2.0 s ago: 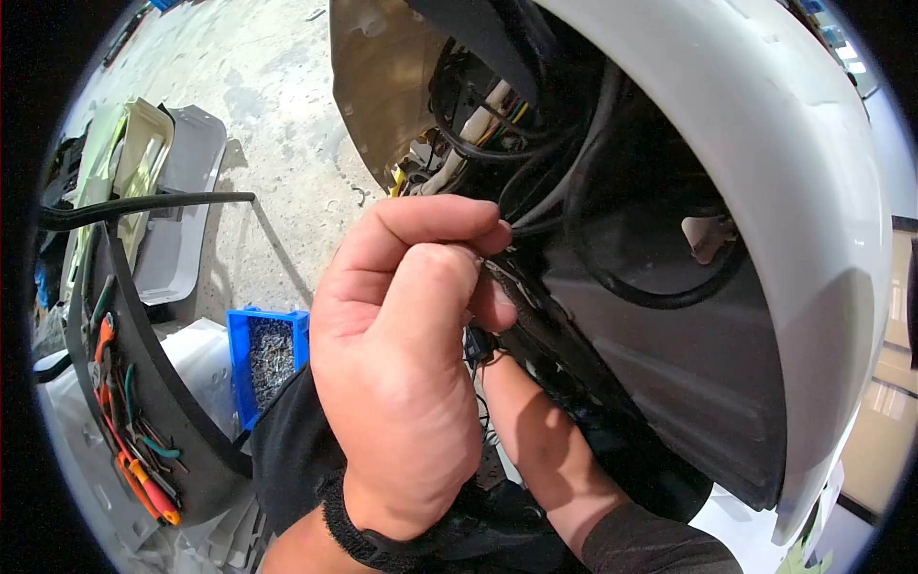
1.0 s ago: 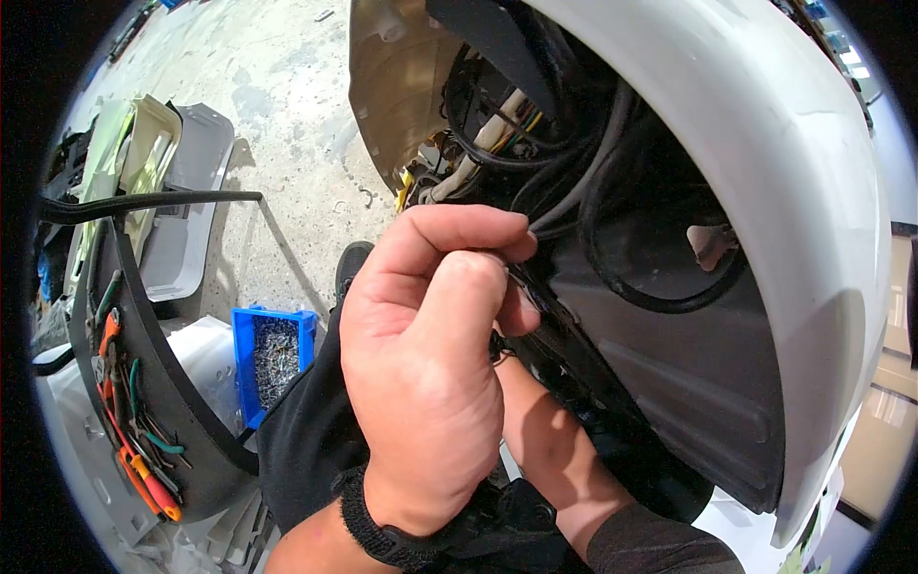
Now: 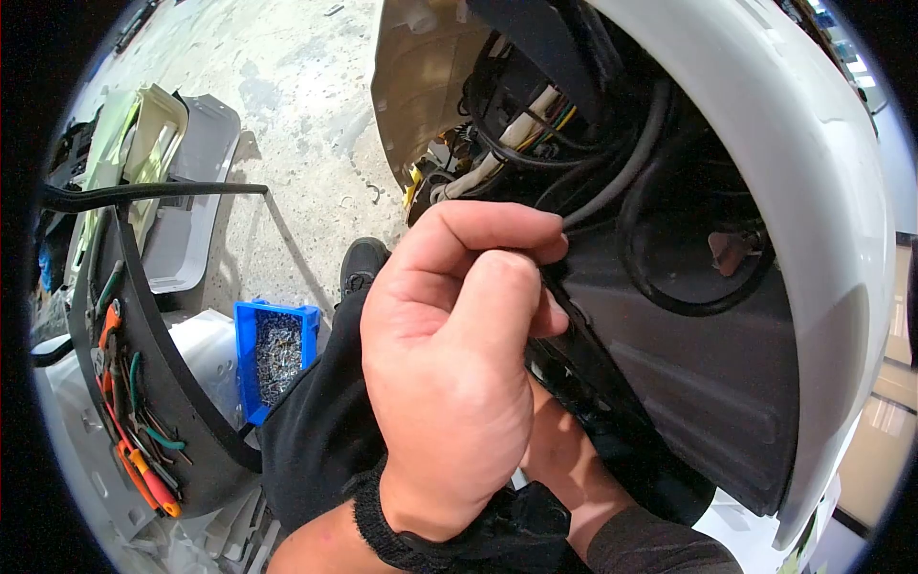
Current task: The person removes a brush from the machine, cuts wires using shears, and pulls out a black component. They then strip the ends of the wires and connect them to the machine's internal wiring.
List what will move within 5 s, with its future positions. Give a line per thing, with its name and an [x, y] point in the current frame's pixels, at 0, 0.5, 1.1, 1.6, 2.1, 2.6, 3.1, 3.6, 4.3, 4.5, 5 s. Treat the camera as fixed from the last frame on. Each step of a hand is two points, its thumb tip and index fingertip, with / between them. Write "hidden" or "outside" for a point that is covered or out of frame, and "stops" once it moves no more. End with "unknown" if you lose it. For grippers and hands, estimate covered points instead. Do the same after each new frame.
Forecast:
black strip brush: hidden hidden hidden hidden hidden hidden [556, 453] [583, 494] [584, 495] [593, 509] [600, 527]
small silver screw: hidden hidden hidden hidden hidden hidden hidden hidden [615, 479] [635, 487] [611, 522]
left hand: [522, 257]/[548, 230] [525, 256]/[549, 230] [506, 252]/[540, 231] [497, 245]/[538, 231] [499, 298]/[523, 257] [588, 375]/[613, 354] [603, 490]/[610, 459] [572, 514]/[592, 492] [564, 489]/[580, 460] [579, 502]/[588, 471] [600, 531]/[604, 489]
right hand: [474, 289]/[467, 292] [471, 291]/[467, 291] [467, 291]/[461, 293] [475, 302]/[466, 308] [505, 336]/[493, 340] [527, 406]/[516, 407] [572, 460]/[565, 454] [593, 489]/[580, 486] [612, 489]/[605, 484] [637, 496]/[629, 488] [617, 533]/[615, 516]

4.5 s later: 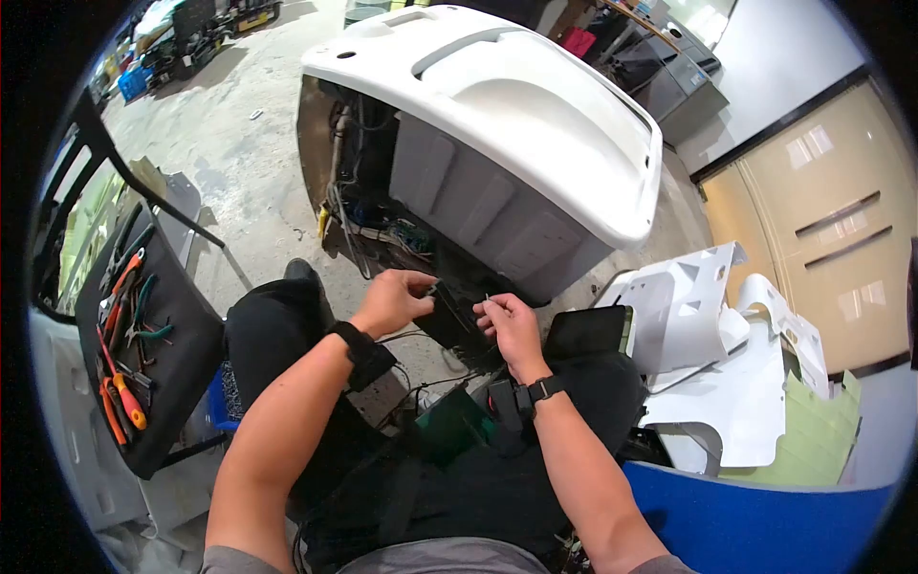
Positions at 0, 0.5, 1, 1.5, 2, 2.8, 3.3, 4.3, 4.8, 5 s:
black strip brush: [459, 324] [463, 324] [473, 307] [475, 298] [479, 310] [452, 316] [446, 320] [460, 342] [440, 333] [439, 329]
small silver screw: [485, 297] [477, 327] [479, 317] [479, 312] [523, 167] hidden hidden hidden hidden hidden
left hand: [432, 302]/[432, 282] [442, 296]/[440, 278] [454, 290]/[447, 280] [475, 311]/[469, 307] [488, 163]/[493, 171] [227, 413]/[233, 416] [231, 397]/[236, 396] [350, 220]/[355, 212] [404, 275]/[399, 260] [418, 284]/[411, 268]
right hand: [489, 302]/[484, 304] [486, 333]/[484, 329] [482, 324]/[484, 317] [481, 324]/[484, 314] [490, 318]/[489, 310] [469, 321]/[468, 313] [459, 325]/[458, 316] [468, 336]/[474, 335] [456, 338]/[468, 331] [454, 337]/[467, 329]

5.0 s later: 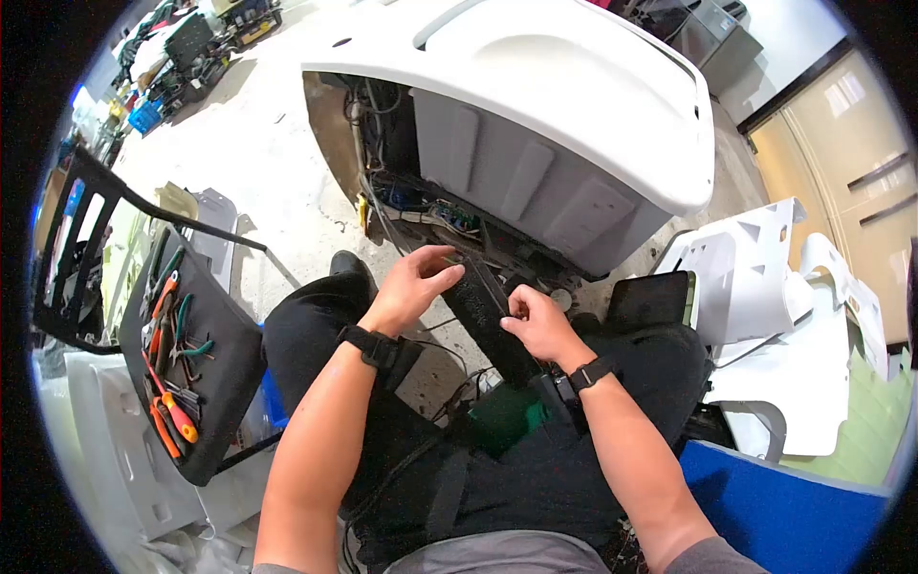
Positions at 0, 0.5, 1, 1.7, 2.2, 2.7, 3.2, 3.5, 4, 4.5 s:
black strip brush: [488, 316] [492, 285] [483, 279] [506, 253] [490, 257] [674, 294] [872, 374] [848, 428] [747, 445] [730, 428]
left hand: [459, 270]/[451, 253] [466, 275]/[457, 230] [446, 255]/[427, 203] [434, 243]/[428, 263] [416, 230]/[418, 251] [371, 216]/[385, 227] [451, 245]/[455, 256] [472, 262]/[472, 272] [469, 268]/[470, 277] [467, 268]/[468, 278]
right hand: [505, 322]/[518, 313] [506, 310]/[513, 284] [524, 310]/[526, 300] [542, 295]/[541, 290] [523, 301]/[521, 295] [648, 349]/[652, 335] [797, 399]/[794, 389] [751, 453]/[750, 450] [697, 474]/[698, 476] [686, 470]/[694, 464]

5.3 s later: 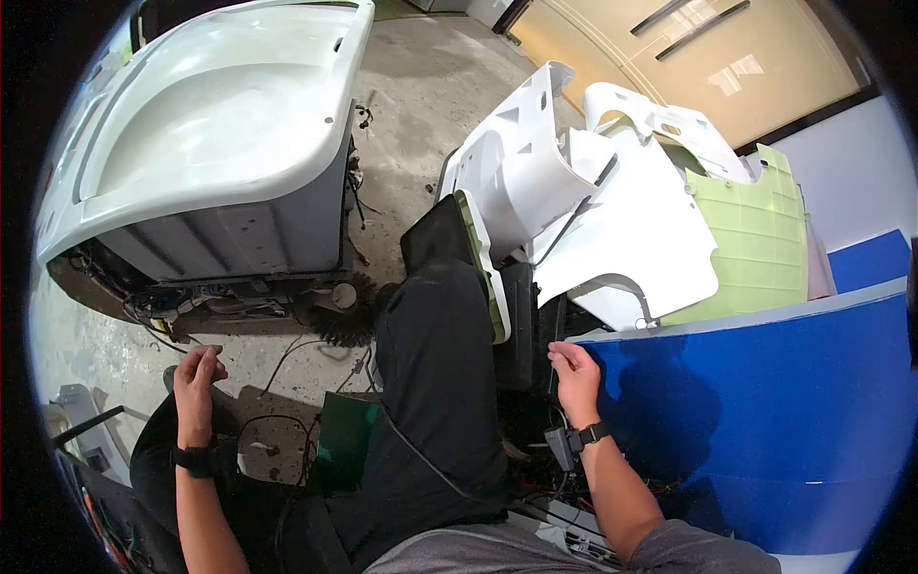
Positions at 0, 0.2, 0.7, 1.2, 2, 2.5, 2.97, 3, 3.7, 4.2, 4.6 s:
left hand: [209, 350]/[220, 354] [209, 349]/[219, 353] [203, 358]/[210, 354] [181, 346]/[186, 340] [113, 336]/[116, 325] [114, 334]/[117, 322] [134, 331]/[137, 320] [135, 330]/[138, 320] [137, 321]/[141, 312] [131, 313]/[137, 303] [135, 311]/[141, 303]
right hand: [555, 354]/[554, 346] [519, 338]/[514, 326] [224, 353]/[219, 347] [285, 345]/[285, 340] [267, 365]/[269, 361] [279, 307]/[284, 307] [276, 327]/[283, 313] [276, 329]/[281, 314] [287, 330]/[294, 316] [283, 315]/[280, 317] [284, 313]/[281, 313]

